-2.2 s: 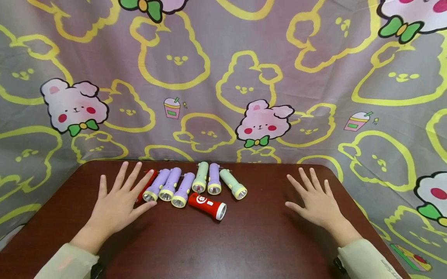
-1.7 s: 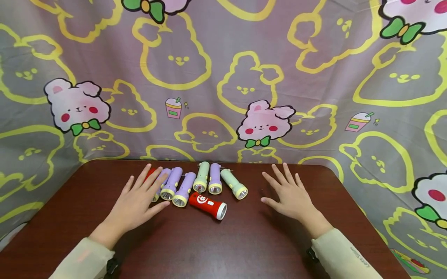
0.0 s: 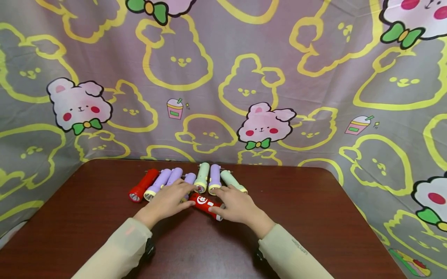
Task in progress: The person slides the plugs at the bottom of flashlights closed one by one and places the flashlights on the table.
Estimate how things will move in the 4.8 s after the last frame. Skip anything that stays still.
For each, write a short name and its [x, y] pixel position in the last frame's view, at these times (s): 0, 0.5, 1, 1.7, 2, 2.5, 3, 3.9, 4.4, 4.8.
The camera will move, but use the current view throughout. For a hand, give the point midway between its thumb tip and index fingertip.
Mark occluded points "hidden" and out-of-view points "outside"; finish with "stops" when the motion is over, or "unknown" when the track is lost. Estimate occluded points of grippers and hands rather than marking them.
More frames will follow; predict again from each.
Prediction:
red flashlight with white rim and logo: [208, 205] [209, 206] [209, 206] [209, 207] [210, 203] [213, 196] [217, 191] [227, 194] stops
left hand: [196, 197] [196, 197] [195, 197] [197, 195] [198, 189] [203, 182] [208, 176] [222, 177] [230, 176] [232, 179]
right hand: [209, 201] [209, 200] [205, 203] [205, 205] [206, 201] [210, 193] [214, 188] [225, 191] [230, 191] [231, 192]

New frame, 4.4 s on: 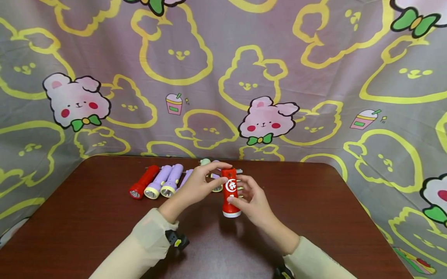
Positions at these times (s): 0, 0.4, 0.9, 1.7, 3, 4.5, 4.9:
left hand: [230, 174] [232, 176] [231, 181] [230, 184] stops

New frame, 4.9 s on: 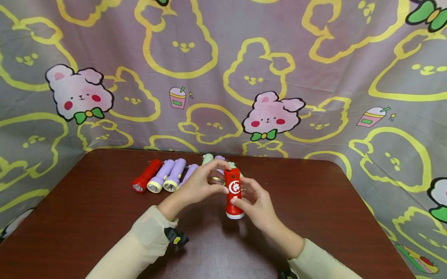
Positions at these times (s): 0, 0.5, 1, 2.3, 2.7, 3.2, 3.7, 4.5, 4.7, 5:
red flashlight with white rim and logo: [234, 194] [241, 192] [251, 194] [279, 201] [286, 205] [294, 211] [298, 217] [301, 221] stops
left hand: [230, 181] [238, 179] [249, 181] [278, 185] [285, 188] [294, 194] [299, 201] [298, 206] stops
right hand: [234, 190] [241, 190] [249, 193] [279, 198] [286, 200] [295, 206] [300, 213] [300, 216] stops

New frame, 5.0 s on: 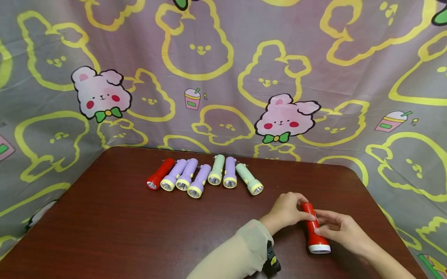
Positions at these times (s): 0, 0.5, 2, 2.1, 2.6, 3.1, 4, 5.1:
mint green flashlight with yellow rim: [249, 179] [249, 179] [249, 179] [249, 179] [249, 179] [251, 180] [253, 178] [258, 191]
left hand: [312, 212] [310, 213] [301, 200] [297, 197] [271, 180] [251, 173] [253, 172] [260, 186]

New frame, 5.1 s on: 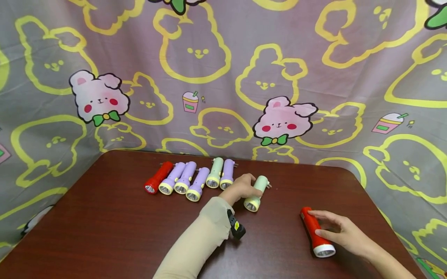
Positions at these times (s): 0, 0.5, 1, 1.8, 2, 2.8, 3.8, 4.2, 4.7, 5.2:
red flashlight with white rim and logo: [316, 232] [316, 231] [317, 232] [318, 232] [318, 232] [319, 233] [316, 219] stops
mint green flashlight with yellow rim: [256, 193] [254, 193] [252, 187] [245, 186] [241, 187] [228, 191] [228, 192] [233, 191] [235, 193] [240, 195]
left hand: [258, 189] [256, 189] [252, 184] [244, 181] [239, 182] [224, 185] [223, 187] [226, 186] [230, 188] [234, 189]
right hand: [313, 222] [313, 222] [314, 222] [314, 222] [313, 222] [314, 222] [316, 200] [299, 191] [277, 185] [260, 183]

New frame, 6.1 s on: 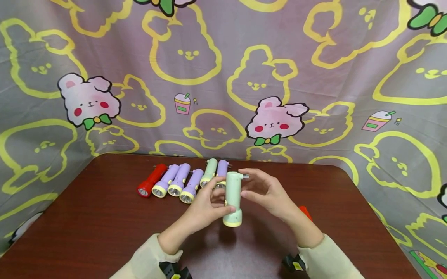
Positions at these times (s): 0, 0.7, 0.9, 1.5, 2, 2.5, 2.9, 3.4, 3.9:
right hand: [240, 184] [239, 182] [240, 182] [237, 183] [235, 184] [235, 186] [236, 186] [238, 188] [247, 189]

